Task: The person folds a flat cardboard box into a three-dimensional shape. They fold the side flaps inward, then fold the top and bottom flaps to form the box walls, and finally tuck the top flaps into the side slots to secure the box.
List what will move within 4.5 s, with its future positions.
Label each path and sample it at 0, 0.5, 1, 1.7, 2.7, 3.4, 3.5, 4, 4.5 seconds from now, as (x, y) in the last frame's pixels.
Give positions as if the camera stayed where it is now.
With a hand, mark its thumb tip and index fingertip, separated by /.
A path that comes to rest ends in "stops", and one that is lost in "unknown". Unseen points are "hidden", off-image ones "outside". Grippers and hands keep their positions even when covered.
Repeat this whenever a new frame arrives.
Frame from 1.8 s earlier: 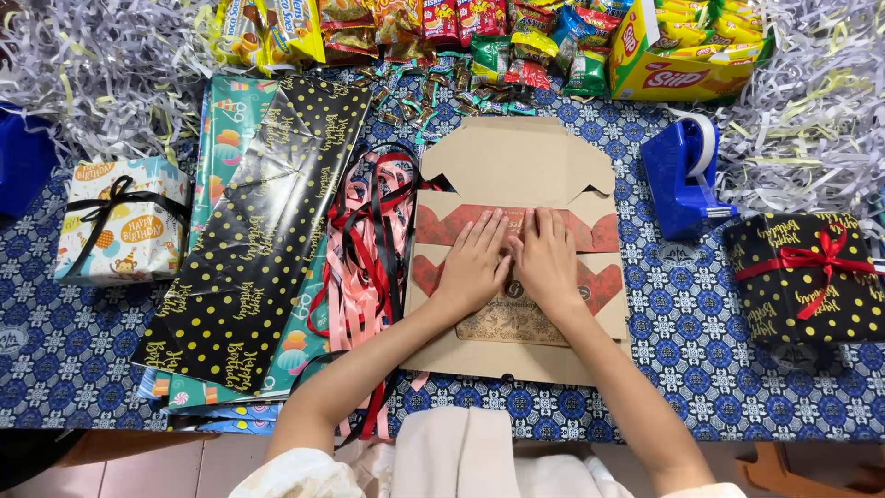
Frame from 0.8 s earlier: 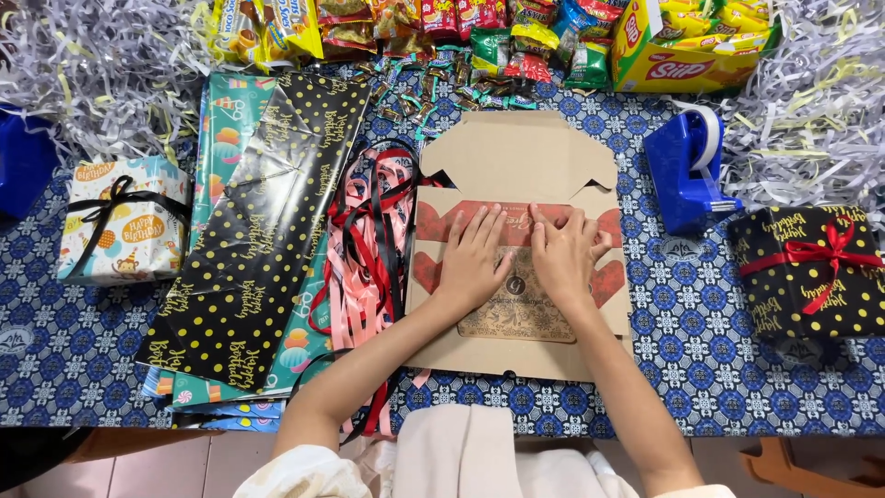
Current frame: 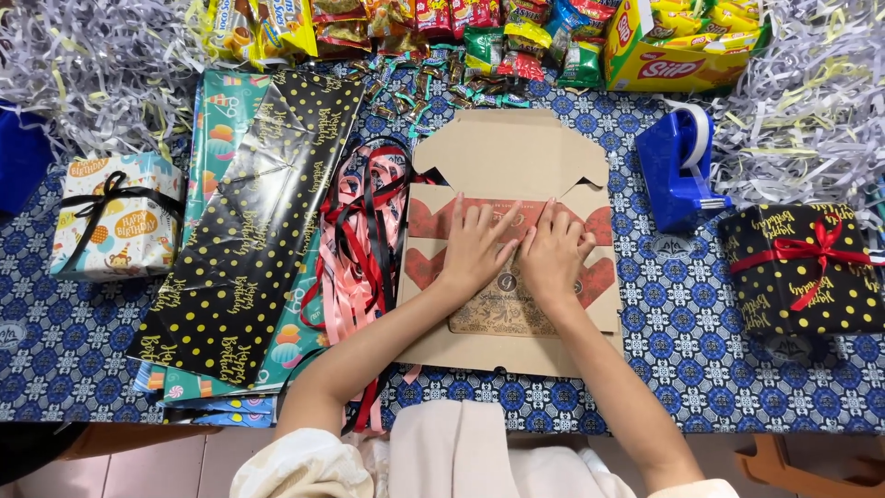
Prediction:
left hand: (518, 244)/(518, 203) (498, 234)/(495, 209) (464, 237)/(450, 212) (473, 254)/(480, 220) (476, 258)/(476, 217) (493, 247)/(490, 205) (497, 250)/(491, 207) (498, 237)/(492, 199) (499, 241)/(493, 202)
right hand: (530, 230)/(551, 201) (526, 231)/(546, 201) (527, 231)/(546, 202) (482, 248)/(484, 210) (527, 216)/(522, 203) (500, 230)/(506, 197) (500, 232)/(494, 203) stops

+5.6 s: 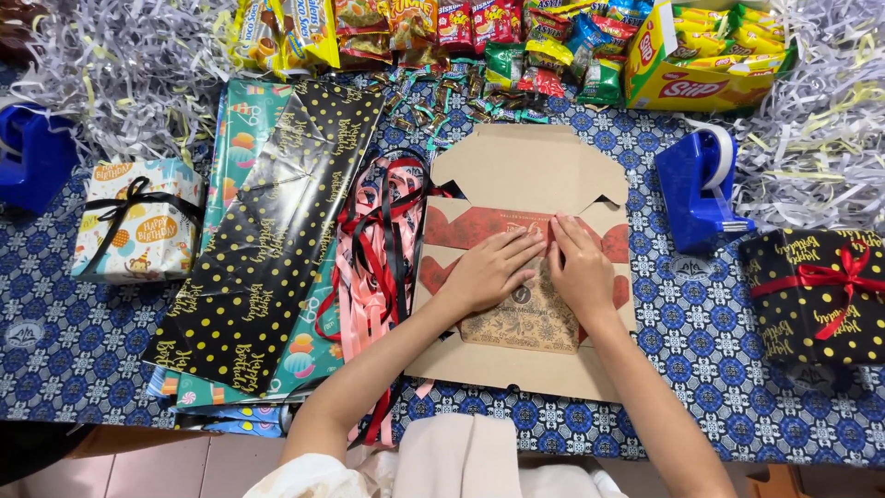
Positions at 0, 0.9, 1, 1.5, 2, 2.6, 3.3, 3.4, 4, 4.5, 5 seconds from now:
flat cardboard box with red printed flaps: (521, 295) (520, 296) (521, 296) (520, 297) (520, 297) (532, 294) (533, 284) (532, 284) (531, 273) (531, 274) (529, 286)
left hand: (535, 275)/(546, 247) (487, 254)/(476, 217) (483, 250)/(476, 216) (469, 246)/(474, 216) (464, 242)/(471, 215) (426, 229)/(451, 218) (459, 248)/(454, 235) (460, 237)/(435, 195) (526, 279)/(525, 235) (522, 282)/(515, 238) (520, 277)/(510, 237)
right hand: (556, 245)/(553, 221) (540, 245)/(534, 219) (549, 241)/(544, 218) (575, 249)/(570, 227) (610, 317)/(607, 279) (642, 275)/(621, 256) (665, 236)/(667, 277) (669, 226)/(663, 226) (632, 176)/(633, 164) (618, 175)/(616, 157) (601, 202)/(586, 189)

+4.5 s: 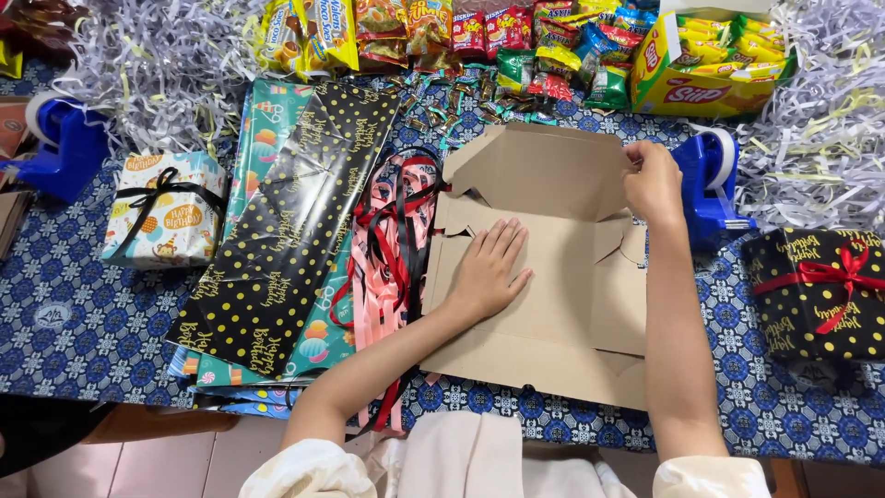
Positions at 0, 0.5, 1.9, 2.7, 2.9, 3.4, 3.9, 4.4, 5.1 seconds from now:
flat cardboard box with red printed flaps: (539, 267) (539, 276) (540, 286) stops
left hand: (531, 274)/(525, 232) (529, 268)/(520, 230) (484, 243)/(473, 236) (530, 222)/(546, 206) (534, 249)/(548, 238) (537, 252)/(537, 238) (539, 273)/(541, 228) (539, 271)/(543, 227) (531, 257)/(540, 223)
right hand: (625, 173)/(623, 156) (609, 193)/(595, 181) (629, 229)/(609, 244) (611, 236)/(594, 235) (618, 232)/(597, 231) (620, 232)/(598, 235) (617, 247)/(587, 248) (552, 237)/(567, 203) (528, 249)/(550, 214)

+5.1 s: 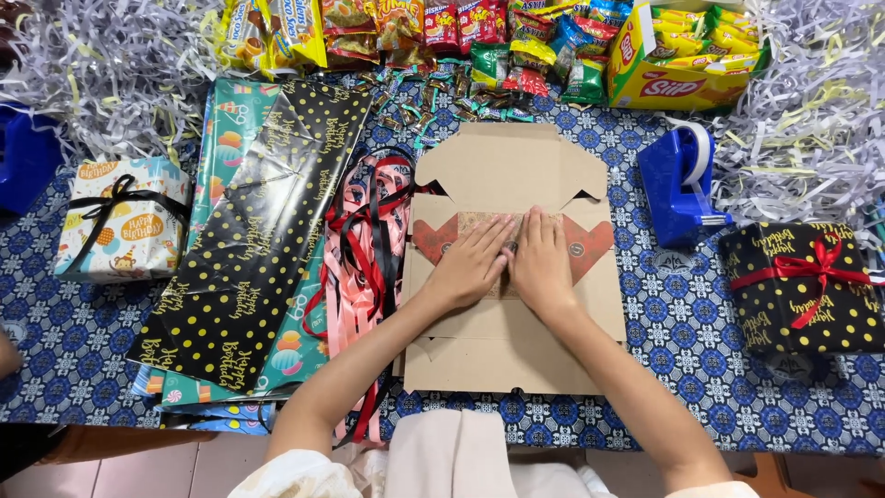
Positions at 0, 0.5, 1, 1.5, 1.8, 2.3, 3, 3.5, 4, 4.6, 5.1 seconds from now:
left hand: (507, 261)/(516, 226) (492, 255)/(483, 217) (491, 255)/(482, 217) (490, 256)/(483, 216) (489, 255)/(482, 217) (490, 256)/(483, 217) (512, 261)/(510, 232) (495, 247)/(500, 222) (487, 260)/(481, 220) (487, 260)/(484, 220) (467, 249)/(462, 216)
right hand: (505, 252)/(527, 216) (503, 251)/(498, 221) (520, 234)/(512, 217) (535, 238)/(530, 220) (523, 242)/(532, 215) (519, 244)/(534, 217) (521, 245)/(523, 216) (534, 240)/(526, 216) (507, 249)/(497, 224) (519, 235)/(517, 212) (550, 222)/(545, 207)

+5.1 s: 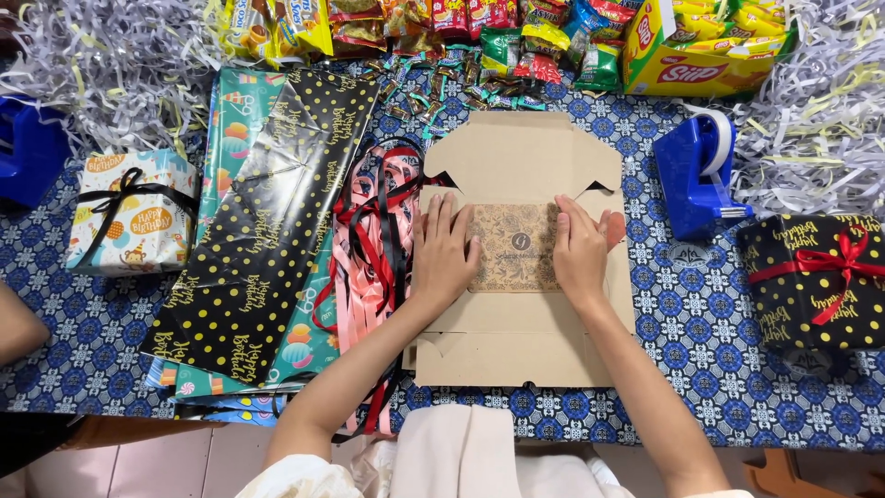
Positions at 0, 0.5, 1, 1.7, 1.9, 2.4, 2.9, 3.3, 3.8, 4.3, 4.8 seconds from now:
flat cardboard box with red printed flaps: (524, 286) (524, 287) (523, 288) (524, 288) (525, 288) (527, 282) (525, 260) (523, 255) (521, 260) (519, 254) (519, 251)
left hand: (476, 241)/(471, 207) (509, 268)/(509, 227) (486, 241)/(480, 205) (478, 232)/(481, 209) (473, 239)/(479, 203) (477, 279)/(488, 228) (496, 274)/(509, 262) (510, 228)/(526, 221) (548, 190)/(530, 155) (542, 180)/(542, 145) (551, 172)/(557, 127)
right hand: (562, 214)/(556, 198) (514, 248)/(505, 221) (545, 226)/(542, 203) (507, 306)/(502, 255) (531, 314)/(523, 238) (601, 220)/(615, 201) (555, 227)/(571, 185) (549, 228)/(557, 194) (545, 241)/(546, 211) (564, 200)/(578, 190) (566, 202)/(570, 184)

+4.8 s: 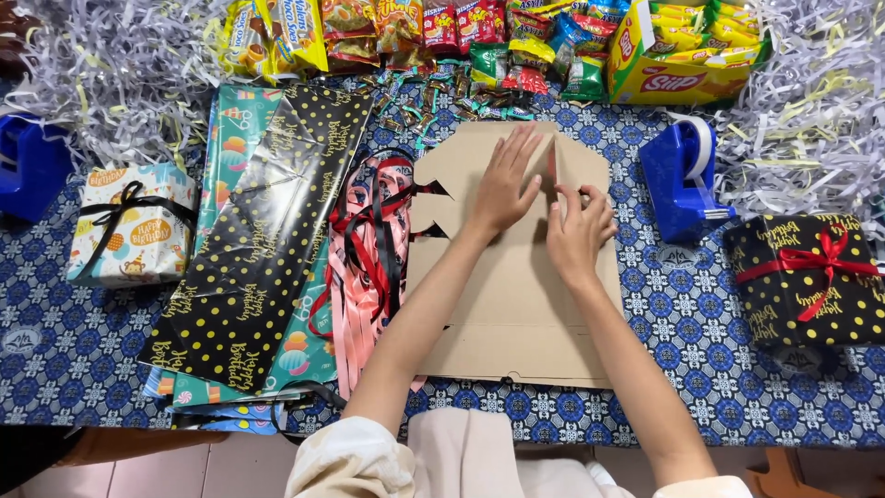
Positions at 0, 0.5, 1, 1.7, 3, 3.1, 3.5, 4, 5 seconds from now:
left hand: (540, 178)/(545, 134) (553, 188)/(561, 162) (548, 197)/(552, 166) (547, 198)/(553, 166) (536, 169)/(548, 158) (527, 162)/(543, 153) (554, 203)/(551, 169) (561, 197)/(558, 162) (560, 201)/(564, 151)
right hand: (555, 206)/(559, 190) (592, 197)/(584, 200) (625, 202)/(610, 200) (626, 210)/(603, 201) (591, 205)/(581, 175) (582, 211)/(569, 182) (581, 218)/(560, 207) (600, 232)/(587, 224) (535, 255)/(542, 233)

